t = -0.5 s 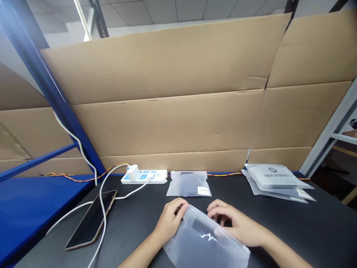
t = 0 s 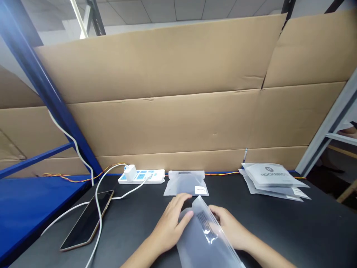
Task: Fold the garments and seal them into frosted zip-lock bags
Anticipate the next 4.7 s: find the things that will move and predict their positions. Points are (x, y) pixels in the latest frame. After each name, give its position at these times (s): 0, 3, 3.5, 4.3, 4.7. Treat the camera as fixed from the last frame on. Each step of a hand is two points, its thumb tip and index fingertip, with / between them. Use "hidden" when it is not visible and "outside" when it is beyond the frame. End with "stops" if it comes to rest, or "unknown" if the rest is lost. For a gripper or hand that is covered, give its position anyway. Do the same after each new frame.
frosted zip-lock bag with barcode label: (204, 241) (128, 209) stops
navy blue garment: hidden (213, 236) (204, 214) stops
left hand: (191, 213)/(194, 198) (174, 229)/(179, 228) unknown
right hand: (205, 226)/(203, 224) (257, 231)/(258, 234) unknown

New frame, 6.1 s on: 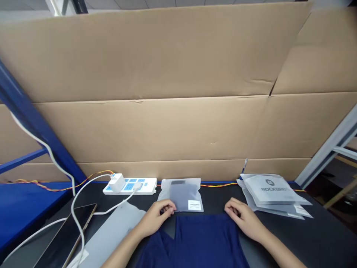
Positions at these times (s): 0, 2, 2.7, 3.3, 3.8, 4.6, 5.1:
frosted zip-lock bag with barcode label: (110, 235) (110, 235) (110, 235) (110, 235) (110, 235) (107, 262) outside
navy blue garment: (198, 244) hidden hidden hidden hidden outside (238, 258)

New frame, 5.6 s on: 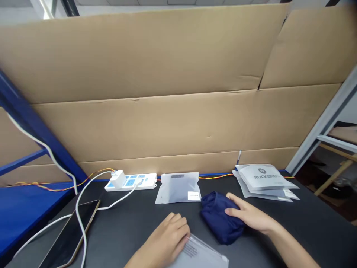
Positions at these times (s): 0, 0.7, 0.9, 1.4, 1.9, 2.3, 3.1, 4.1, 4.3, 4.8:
frosted zip-lock bag with barcode label: (196, 256) (198, 260) (202, 262) (189, 265) (190, 265) outside (194, 265) stops
navy blue garment: (222, 217) (211, 225) (207, 225) (204, 238) (208, 241) (202, 246) (199, 237) hidden hidden hidden
left hand: (186, 233)/(186, 240) (190, 236)/(190, 241) (195, 240)/(192, 241) (198, 250)/(187, 243) (192, 247)/(188, 241) (190, 253)/(197, 233) (187, 249)/(188, 243) (183, 244)/(181, 252) (183, 246)/(182, 253) (185, 226)/(190, 237)
right hand: (227, 210)/(224, 206) (216, 228)/(208, 212) (215, 234)/(206, 215) (212, 262)/(195, 230) (206, 233)/(203, 233) (199, 249)/(203, 251) outside/(198, 228) outside/(204, 248) (212, 264)/(205, 250) (204, 238)/(200, 230)

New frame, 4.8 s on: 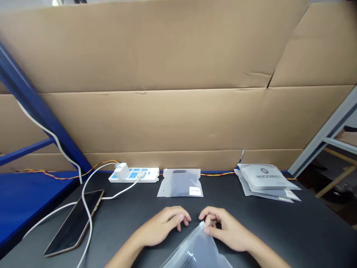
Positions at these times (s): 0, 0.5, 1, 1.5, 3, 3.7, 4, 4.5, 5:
frosted zip-lock bag with barcode label: (196, 253) (208, 242) (201, 218) (186, 180) (182, 178) stops
frosted zip-lock bag with Rockbros logo: (266, 176) (266, 176) (266, 176) (266, 176) (266, 176) (266, 176) (264, 176) (255, 183) (199, 248)
left hand: (187, 218)/(192, 229) (189, 228)/(185, 234) (202, 258)/(211, 221) (175, 191)/(190, 177) (191, 241)/(201, 216) (191, 241)/(201, 215) unknown
right hand: (205, 231)/(202, 224) (216, 200)/(221, 201) (221, 192)/(223, 189) (224, 190)/(225, 186) unknown

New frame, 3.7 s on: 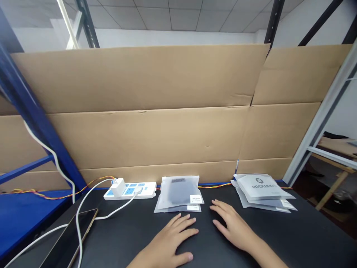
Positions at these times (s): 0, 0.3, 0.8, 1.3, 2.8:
frosted zip-lock bag with Rockbros logo: (261, 186) (260, 186) (250, 193) outside (185, 263)
right hand: (217, 219)/(210, 207) (266, 196)/(259, 187) (252, 210)/(248, 204) (196, 259)/(190, 248) (207, 241)/(200, 234)

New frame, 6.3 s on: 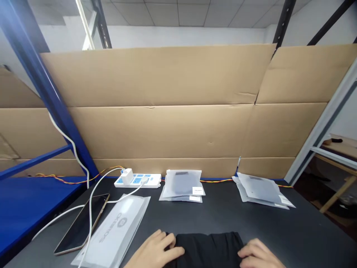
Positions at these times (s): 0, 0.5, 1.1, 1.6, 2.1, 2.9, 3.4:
black garment: (205, 251) (202, 237) (201, 232) stops
left hand: outside/(182, 250) (179, 209)/(178, 217) (170, 195)/(172, 205) (171, 198)/(172, 205) (172, 198)/(172, 205) (172, 199)/(172, 206) (176, 216)/(176, 207)

